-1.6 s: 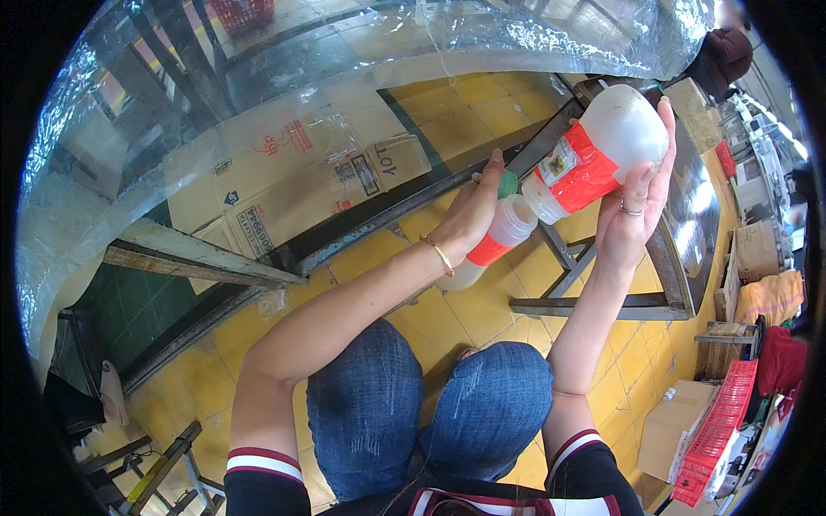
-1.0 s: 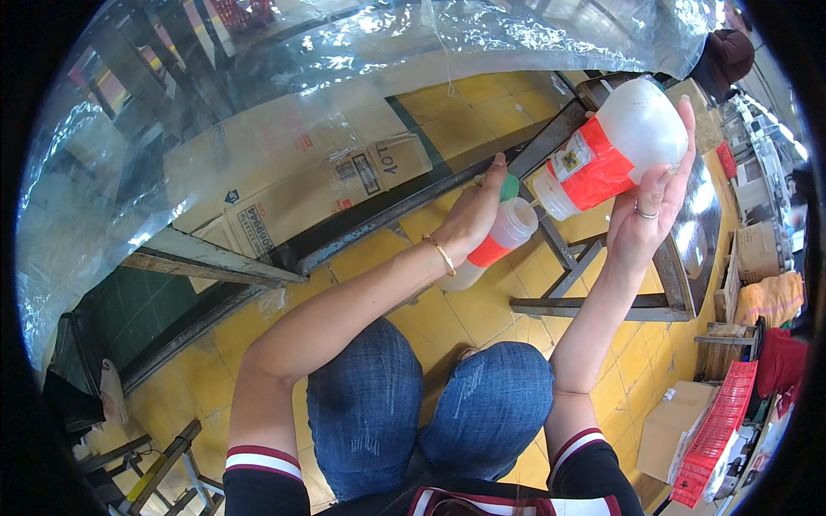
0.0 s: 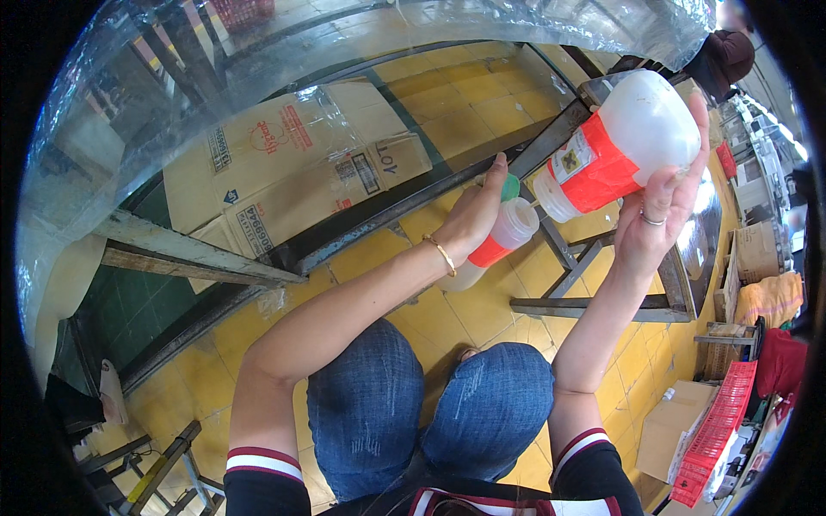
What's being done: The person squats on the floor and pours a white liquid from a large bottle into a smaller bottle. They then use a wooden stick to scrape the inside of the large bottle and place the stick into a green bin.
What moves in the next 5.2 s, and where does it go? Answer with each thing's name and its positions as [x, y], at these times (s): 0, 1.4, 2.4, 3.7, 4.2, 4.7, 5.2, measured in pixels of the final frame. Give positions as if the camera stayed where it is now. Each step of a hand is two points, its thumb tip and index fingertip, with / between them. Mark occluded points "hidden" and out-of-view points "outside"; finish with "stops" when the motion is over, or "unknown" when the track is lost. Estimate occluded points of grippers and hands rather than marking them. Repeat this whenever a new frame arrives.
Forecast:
large plastic bottle with red label: [619, 144] [630, 137] [633, 138] [627, 143] [618, 148] [595, 161] [587, 164]
left hand: [495, 156]/[511, 203] [496, 158]/[513, 207] [496, 159]/[511, 210] [495, 160]/[514, 208] [496, 161]/[516, 205] [498, 161]/[516, 198] [502, 159]/[523, 191]
right hand: [676, 175]/[688, 101] [685, 179]/[702, 90] [690, 186]/[709, 94] [679, 191]/[702, 93] [668, 191]/[690, 97] [640, 194]/[663, 111] [624, 187]/[653, 113]

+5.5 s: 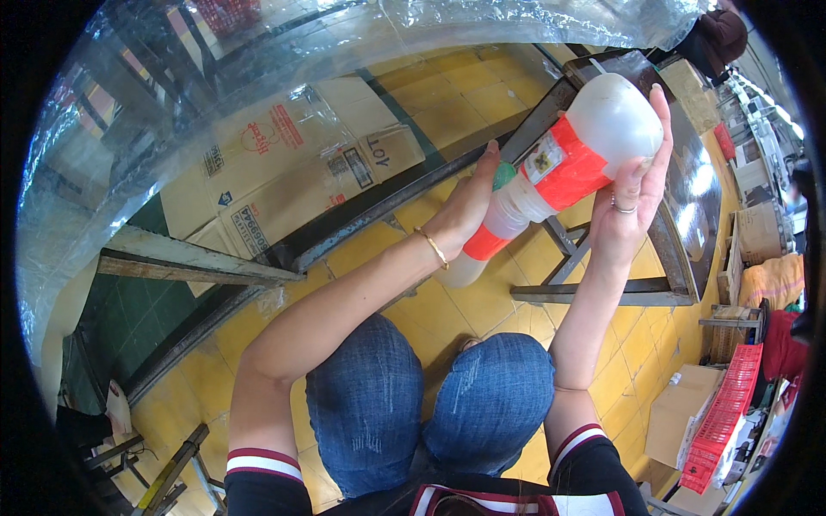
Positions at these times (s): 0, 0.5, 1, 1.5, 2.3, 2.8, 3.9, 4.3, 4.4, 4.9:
large plastic bottle with red label: [587, 144] [585, 140] [583, 136] [592, 126] [643, 62] [629, 82] [397, 211] [406, 218] [408, 219] [414, 216]
small plastic bottle with red band: [484, 240] [486, 239] [531, 252] [611, 253] [601, 206] [576, 220] [385, 241] stops
green bottle cap: [503, 174] [508, 176] [519, 192] [533, 213] [541, 161] [545, 123] [405, 210] [389, 221] [385, 222] [367, 251]
left hand: [491, 144]/[518, 179] [498, 145]/[511, 169] [497, 164]/[524, 207] [508, 177]/[523, 215] [579, 72]/[616, 133] [543, 84]/[580, 137] [398, 216]/[400, 209] [393, 219]/[393, 216] [383, 221]/[384, 220] [378, 258]/[356, 246]

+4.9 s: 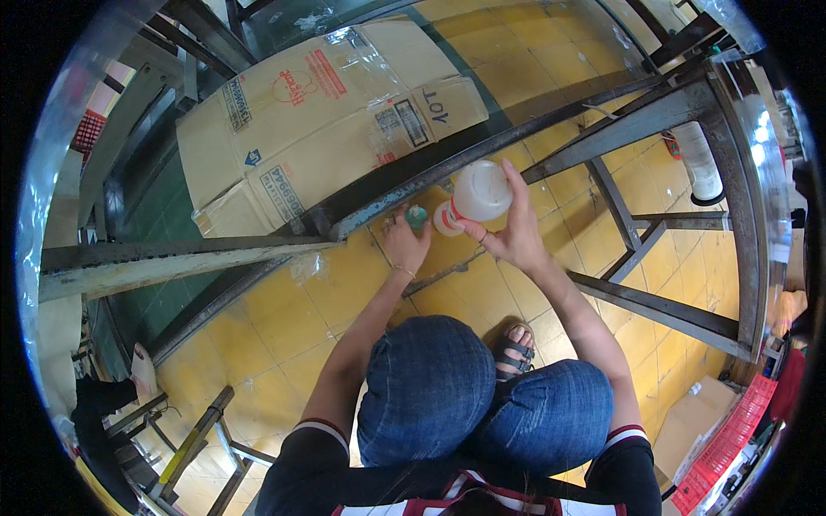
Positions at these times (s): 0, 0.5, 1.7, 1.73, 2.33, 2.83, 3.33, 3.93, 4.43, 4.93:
large plastic bottle with red label: [480, 192] [484, 187] [509, 204] [514, 210] [546, 181] [615, 194] [641, 191] [577, 190] [543, 189] [519, 190]
small plastic bottle with red band: [447, 219] [453, 221] [474, 233] [473, 233] [479, 218] [486, 222] [489, 232] [477, 228] [469, 223] [467, 221]
left hand: [428, 223]/[404, 207] [477, 234]/[444, 193] [486, 235]/[476, 203] [487, 237]/[477, 205] [496, 227]/[485, 193] [517, 233]/[510, 191] [521, 238]/[520, 195] [511, 238]/[498, 199] [500, 231]/[487, 198] [492, 231]/[477, 199]
right hand: [460, 232]/[503, 160] [467, 225]/[509, 153] [480, 240]/[534, 183] [483, 244]/[539, 188] [547, 186]/[571, 160] [617, 209]/[643, 172] [651, 198]/[670, 170] [585, 191]/[602, 168] [539, 195]/[598, 164] [503, 212]/[582, 154]

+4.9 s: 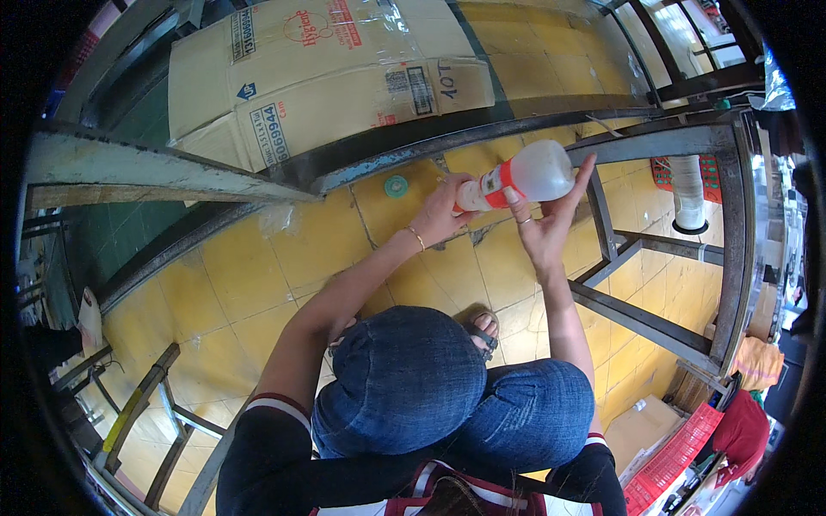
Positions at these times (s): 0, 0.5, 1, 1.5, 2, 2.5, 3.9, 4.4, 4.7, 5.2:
large plastic bottle with red label: [525, 177] [615, 168] [736, 156] [736, 137] [739, 117] [724, 111] [710, 109] [711, 132] [684, 142] [667, 135]
small plastic bottle with red band: [465, 197] [480, 189] [509, 172] [516, 160] [538, 148] [539, 147] [595, 150] [588, 170] [564, 172] [549, 176]
left hand: [477, 215]/[469, 180] [492, 203]/[482, 171] [517, 193]/[507, 156] [524, 182]/[514, 143] [546, 174]/[531, 128] [550, 173]/[532, 125] [605, 185]/[589, 104] [599, 204]/[587, 126] [583, 203]/[557, 133] [565, 206]/[542, 142]
right hand: [507, 195]/[592, 157] [609, 185]/[700, 163] [763, 197]/[781, 165] [774, 184]/[784, 151] [784, 153]/[777, 116] [764, 139]/[765, 105] [762, 132]/[741, 92] [740, 156]/[756, 113] [701, 157]/[745, 124] [710, 129]/[685, 106]

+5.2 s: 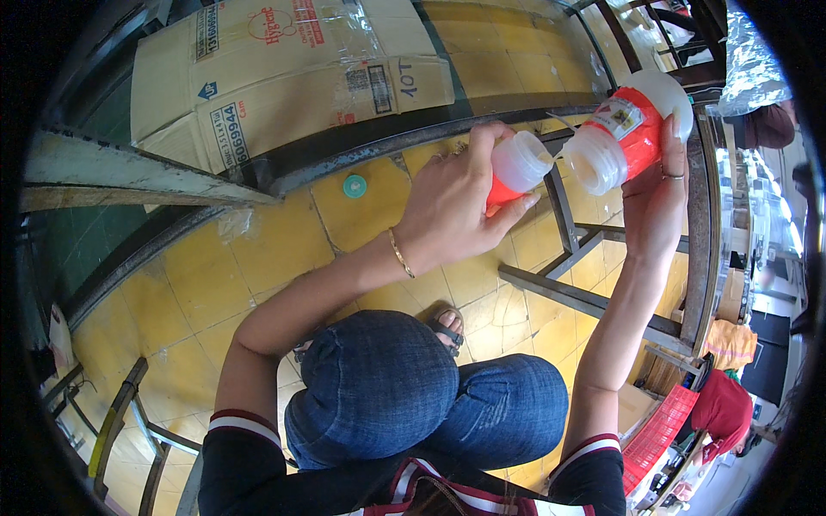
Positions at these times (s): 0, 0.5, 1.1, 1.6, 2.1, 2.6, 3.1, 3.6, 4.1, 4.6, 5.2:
large plastic bottle with red label: [630, 129] [662, 97] [716, 103] [721, 101] [718, 110] [660, 147] [677, 192] [695, 217] [682, 213] [673, 205] [671, 213]
small plastic bottle with red band: [511, 170] [532, 158] [541, 153] [532, 147] [529, 149] [518, 170] [542, 201] [551, 217] [552, 216] [542, 209] [542, 212]
left hand: [527, 200]/[504, 137] [548, 195]/[523, 121] [545, 185]/[535, 119] [539, 176]/[524, 116] [536, 176]/[522, 119] [524, 197]/[519, 138] [542, 225]/[548, 170] [542, 238]/[554, 182] [544, 235]/[554, 188] [535, 237]/[541, 183] [536, 239]/[542, 185]
right hand: [674, 123]/[649, 102] [713, 95]/[665, 58] [764, 127]/[757, 92] [761, 115]/[759, 88] [754, 112]/[758, 87] [704, 160]/[674, 119] [736, 255]/[694, 152] [750, 283]/[729, 184] [729, 228]/[719, 182] [729, 253]/[702, 180] [728, 249]/[709, 192]

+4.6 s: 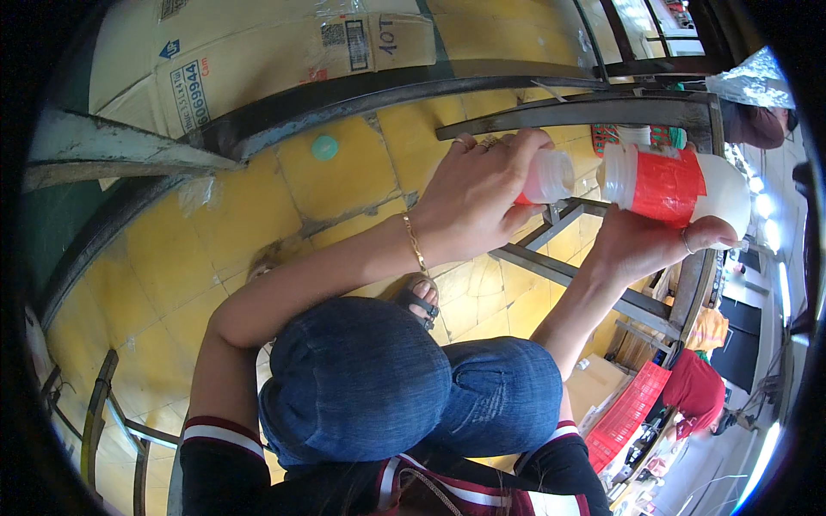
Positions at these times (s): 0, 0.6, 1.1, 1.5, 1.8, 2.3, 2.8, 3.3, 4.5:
large plastic bottle with red label: [675, 187] [672, 195] [616, 160] [522, 114] [491, 111] [464, 115] [507, 117] [509, 115] [493, 122]
small plastic bottle with red band: [538, 178] [538, 182] [482, 171] [420, 146] [402, 148] [386, 150] [397, 158] [405, 155] [390, 156]
left hand: [526, 207]/[537, 149] [527, 209]/[538, 152] [484, 197]/[482, 142] [434, 166]/[418, 125] [415, 164]/[400, 128] [399, 166]/[388, 138] [412, 174]/[405, 143] [418, 173]/[408, 139] [377, 182]/[362, 148]
right hand: [731, 244]/[704, 167] [731, 240]/[710, 180] [676, 178]/[644, 131] [549, 114]/[539, 93] [518, 109]/[513, 93] [477, 103]/[492, 89] [512, 116]/[539, 85] [529, 110]/[544, 85] [519, 128]/[527, 107]

